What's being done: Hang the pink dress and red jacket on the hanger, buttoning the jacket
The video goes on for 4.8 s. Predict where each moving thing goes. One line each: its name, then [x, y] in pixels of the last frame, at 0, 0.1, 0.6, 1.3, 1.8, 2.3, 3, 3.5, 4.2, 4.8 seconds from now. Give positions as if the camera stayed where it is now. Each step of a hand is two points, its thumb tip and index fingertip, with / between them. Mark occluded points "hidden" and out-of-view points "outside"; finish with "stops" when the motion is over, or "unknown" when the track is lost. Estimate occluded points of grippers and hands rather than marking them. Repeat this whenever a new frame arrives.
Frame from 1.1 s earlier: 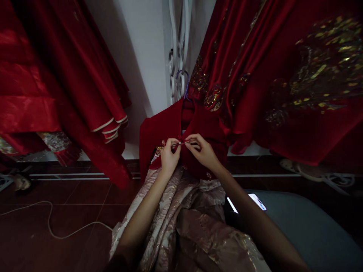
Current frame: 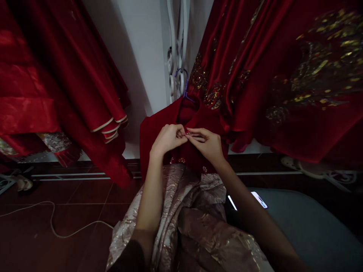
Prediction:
left hand: [185, 139]/[186, 139] [186, 139]/[186, 141] [188, 143]/[190, 140] [181, 143]/[190, 147] [171, 158]/[173, 157] [163, 148]/[162, 144] [166, 147]/[164, 144] [162, 145]/[163, 144] [173, 163]/[175, 161] [174, 164]/[174, 163]
right hand: [189, 139]/[188, 131] [189, 140]/[188, 132] [186, 153]/[192, 131] [195, 156]/[188, 143] [171, 165]/[174, 155] [170, 147]/[171, 144] [169, 144]/[168, 142] [172, 148]/[170, 147] [186, 163]/[183, 159] [177, 160]/[179, 158]

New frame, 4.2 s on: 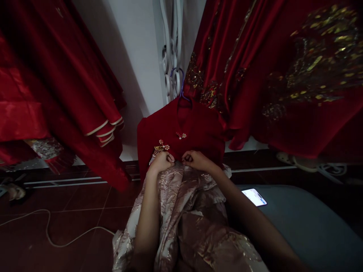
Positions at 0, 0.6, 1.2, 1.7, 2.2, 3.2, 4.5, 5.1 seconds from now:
left hand: [172, 165]/[174, 162] [173, 165]/[173, 164] [171, 165]/[171, 165] [172, 166]/[168, 161] [174, 165]/[171, 163] [161, 144]/[162, 144] [180, 139]/[180, 137] [186, 136]/[188, 135]
right hand: [185, 164]/[182, 160] [176, 162]/[177, 159] [176, 160]/[176, 159] [183, 154]/[184, 152] [182, 162]/[180, 159] [190, 163]/[188, 159] [201, 175]/[197, 172] [203, 166]/[197, 162]

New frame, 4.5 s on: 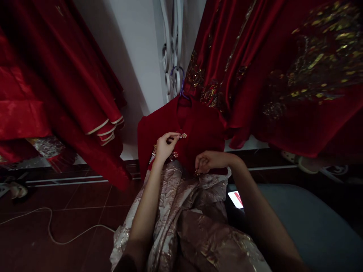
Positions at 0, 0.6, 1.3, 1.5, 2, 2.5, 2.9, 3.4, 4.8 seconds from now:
red jacket with flower buttons: [181, 135] [186, 136] [188, 136] [188, 137] [188, 137] [189, 136] [188, 137] [188, 137] [189, 122]
left hand: [180, 138]/[180, 136] [186, 135]/[188, 134] [186, 133]/[186, 133] [186, 133]/[185, 132] [185, 133]/[187, 133] [183, 132]/[184, 134] [187, 135]/[187, 134] [186, 134]/[187, 134] [153, 120]/[155, 104]
right hand: [201, 173]/[197, 170] [203, 164]/[197, 161] [218, 151]/[208, 146] [220, 151]/[210, 145] [220, 151]/[210, 145] [221, 150]/[212, 145] [221, 150]/[213, 145] [221, 150]/[212, 145] [191, 120]/[206, 108]

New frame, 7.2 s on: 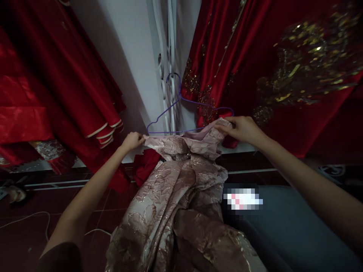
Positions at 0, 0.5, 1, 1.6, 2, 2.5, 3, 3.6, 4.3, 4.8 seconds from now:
red jacket with flower buttons: [147, 163] [147, 163] [147, 163] [147, 163] [147, 163] [147, 163] [147, 163] [143, 158] [139, 145] [148, 146]
left hand: [145, 140]/[144, 143] [182, 145]/[181, 145] [182, 151]/[181, 152] [191, 147]/[192, 149] [157, 134]/[160, 134] [137, 141]/[140, 142] [152, 118]/[154, 119] [142, 144]/[140, 146] [141, 120]/[138, 120] [165, 105]/[164, 109]
right hand: [217, 127]/[220, 127] [223, 122]/[223, 118] [229, 127]/[227, 122] [211, 110]/[212, 113] [209, 107]/[207, 108] [210, 107]/[208, 108] [207, 111]/[205, 113] [207, 108]/[205, 114] [209, 110]/[206, 112] [207, 112]/[205, 114]

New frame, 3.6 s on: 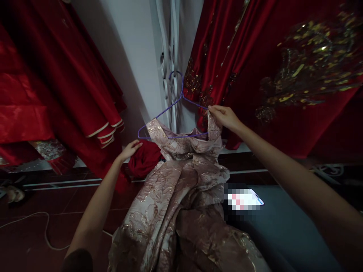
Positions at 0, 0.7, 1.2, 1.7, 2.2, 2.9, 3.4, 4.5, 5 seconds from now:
red jacket with flower buttons: [144, 159] [142, 146] [152, 146] [154, 135] [160, 128] [175, 126] [179, 126] [180, 134] [182, 135]
pink brocade dress: [183, 196] [182, 198] [182, 198] [181, 211] stops
purple wire hanger: [183, 108] [181, 108] [181, 108] [179, 98] stops
left hand: [143, 144]/[141, 146] [142, 120]/[139, 120] [167, 105]/[166, 109] [162, 106]/[161, 114] [160, 109]/[161, 117] [162, 121]/[162, 120] [164, 123]/[163, 119] [179, 142]/[176, 138] [178, 147]/[180, 143]
right hand: [209, 108]/[206, 115] [211, 111]/[208, 112] [209, 112]/[207, 114] [177, 120]/[176, 121] [181, 129]/[177, 125] [237, 113]/[233, 107] [214, 115]/[223, 118] [181, 143]/[182, 139] [185, 144]/[183, 139]

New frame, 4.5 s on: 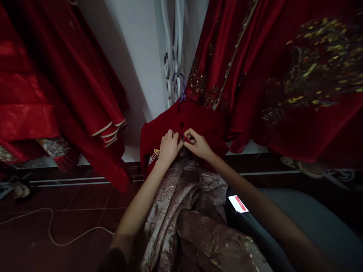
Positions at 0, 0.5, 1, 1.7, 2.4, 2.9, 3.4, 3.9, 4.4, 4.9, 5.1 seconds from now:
left hand: [182, 142]/[179, 139] [181, 147]/[183, 143] [185, 148]/[187, 145] [191, 149]/[192, 147] [187, 154]/[189, 140] [182, 148]/[181, 140] [156, 148]/[158, 148] [161, 149]/[163, 148] [166, 150]/[165, 146] [163, 149]/[163, 150] [167, 161]/[163, 159]
right hand: [185, 144]/[186, 139] [189, 145]/[186, 139] [190, 145]/[185, 138] [193, 145]/[191, 138] [186, 157]/[185, 134] [215, 150]/[210, 146] [193, 169]/[182, 162] [171, 151]/[169, 148] [168, 148]/[165, 146] [173, 146]/[172, 145] [192, 155]/[190, 156]

